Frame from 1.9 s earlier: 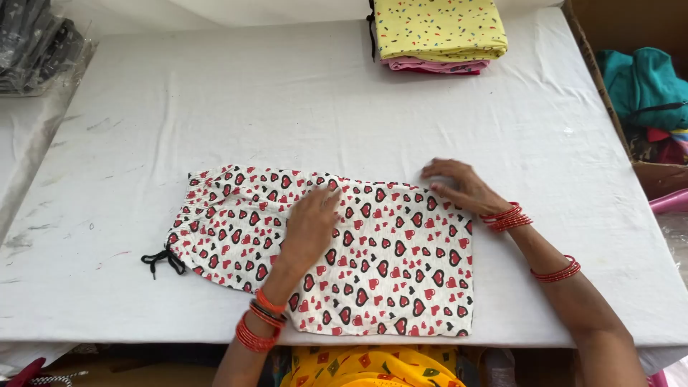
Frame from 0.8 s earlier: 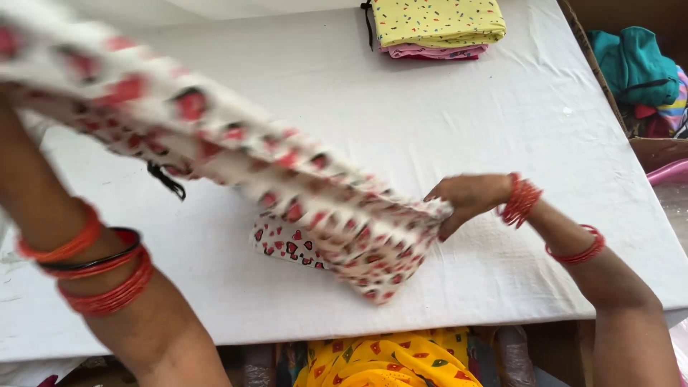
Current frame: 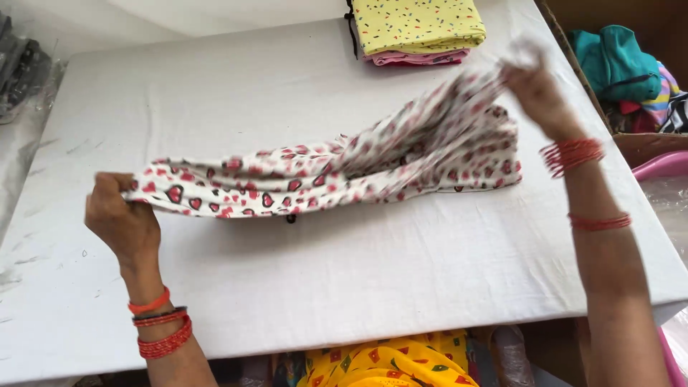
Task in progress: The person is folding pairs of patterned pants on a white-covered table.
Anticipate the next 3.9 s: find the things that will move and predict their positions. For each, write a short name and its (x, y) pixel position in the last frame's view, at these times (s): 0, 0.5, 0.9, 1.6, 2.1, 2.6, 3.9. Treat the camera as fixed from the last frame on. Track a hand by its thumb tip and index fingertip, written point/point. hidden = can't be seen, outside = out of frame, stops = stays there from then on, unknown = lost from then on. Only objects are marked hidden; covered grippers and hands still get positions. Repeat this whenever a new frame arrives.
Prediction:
white pants with red heart pattern: (333, 172) (319, 154) (338, 83) (383, 227) (399, 229) (384, 219) (361, 204)
left hand: (134, 177)/(128, 193) (92, 166)/(83, 170) (81, 75)/(81, 73) (216, 332)/(217, 325) (294, 190)/(280, 169) (227, 165)/(214, 159) (200, 208)/(158, 195)
right hand: (509, 88)/(517, 53) (510, 119)/(505, 109) (632, 1)/(625, 8) unknown

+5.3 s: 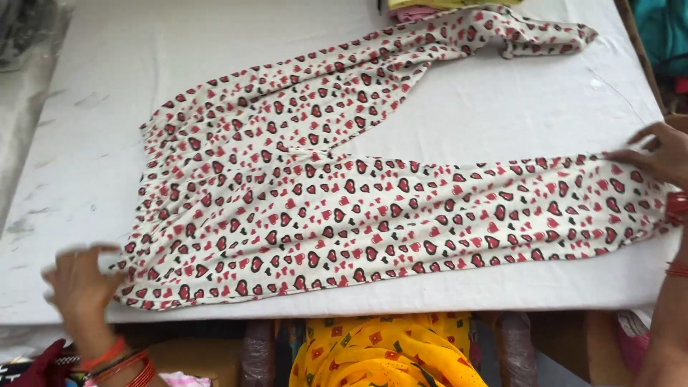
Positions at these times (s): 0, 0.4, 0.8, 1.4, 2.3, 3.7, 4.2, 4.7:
white pants with red heart pattern: (355, 193) (346, 194) (353, 189) (354, 193) (351, 170) (363, 213) (364, 206) (368, 206)
left hand: (129, 273)/(114, 248) (294, 140)/(270, 126) (297, 138)/(289, 141) (264, 99)/(257, 90) (288, 261)/(274, 215) (145, 293)/(149, 297) (327, 185)/(323, 159) (274, 164)/(264, 153)
right hand: (611, 156)/(641, 143) (626, 146)/(641, 146) (628, 142)/(642, 145) (632, 141)/(644, 143) (644, 161)/(684, 139) outside (502, 203)/(498, 193) (637, 167)/(642, 157)

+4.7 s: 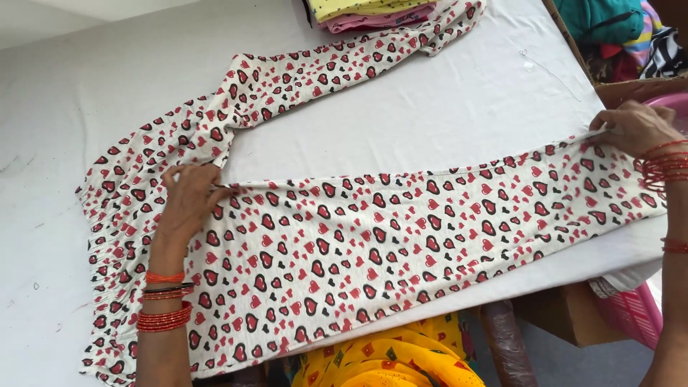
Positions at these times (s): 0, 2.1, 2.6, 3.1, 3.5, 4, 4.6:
white pants with red heart pattern: (339, 220) (319, 172) (320, 178) (303, 191) (295, 191) stops
left hand: (233, 193)/(220, 183) (109, 190)/(47, 198) (68, 185)/(50, 192) (59, 201)/(22, 213) (213, 244)/(170, 213) (121, 304)/(85, 286) (296, 218)/(293, 182)

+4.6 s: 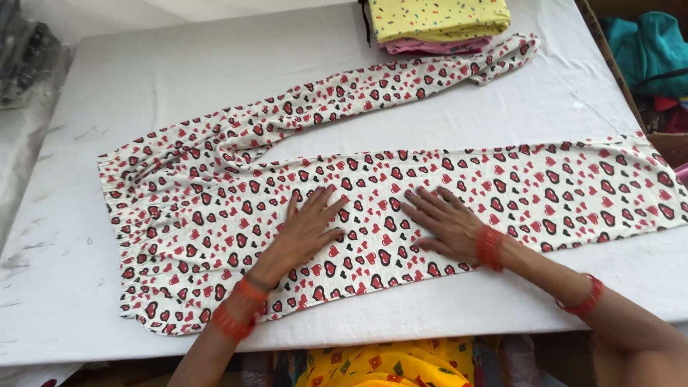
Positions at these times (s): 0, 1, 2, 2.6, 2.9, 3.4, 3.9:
white pants with red heart pattern: (355, 199) (359, 222) (353, 216) (361, 199) (357, 227) (371, 230) (372, 231)
left hand: (344, 232)/(343, 198) (170, 177)/(168, 151) (129, 218)/(104, 223) (76, 272)/(85, 259) (114, 326)/(132, 303) (112, 309)/(123, 307) (125, 336)/(139, 317)
right hand: (416, 239)/(405, 200) (509, 78)/(514, 58) (481, 86)/(470, 77) (630, 62)/(625, 60) (653, 172)/(645, 169) outside (683, 231)/(672, 230)

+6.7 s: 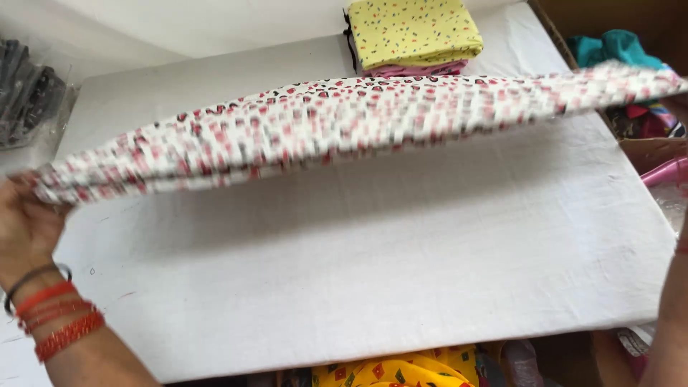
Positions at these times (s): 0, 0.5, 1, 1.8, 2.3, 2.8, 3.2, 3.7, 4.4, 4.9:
white pants with red heart pattern: (344, 124) (360, 183) (371, 214) (371, 214) (378, 211) (380, 213) (374, 209) stops
left hand: (28, 188)/(34, 187) (98, 273)/(106, 270) (88, 296)/(89, 280) (293, 164)/(294, 151) (285, 162)/(279, 158) (278, 154)/(275, 149) (294, 185)/(283, 168) (254, 170)/(251, 165) (205, 211)/(190, 197) (200, 207)/(168, 183)

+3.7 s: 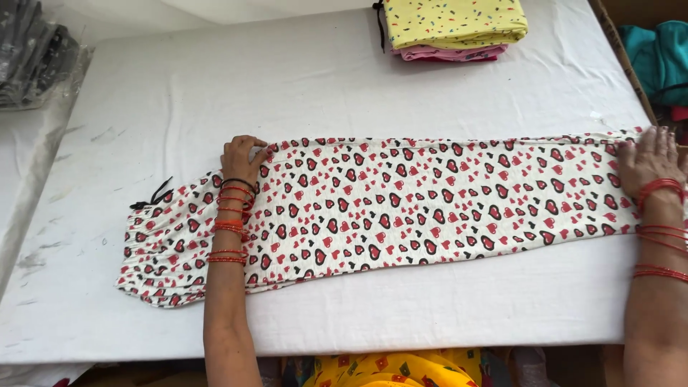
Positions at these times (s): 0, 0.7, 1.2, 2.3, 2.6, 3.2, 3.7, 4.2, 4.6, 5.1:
left hand: (264, 152)/(261, 147) (212, 193)/(196, 177) (207, 189)/(174, 162) (276, 158)/(263, 137) (285, 148)/(277, 136) (280, 177)/(285, 172) (270, 184)/(278, 180) (337, 175)/(339, 146) (275, 176)/(277, 153) (337, 181)/(327, 145)
right hand: (626, 140)/(655, 123) (628, 144)/(642, 136) (624, 149)/(632, 134) (610, 151)/(645, 121) (585, 153)/(596, 131) (591, 154)/(600, 135) (519, 149)/(525, 124) (345, 167)/(341, 132) (448, 166)/(443, 137) (445, 179)/(444, 147)

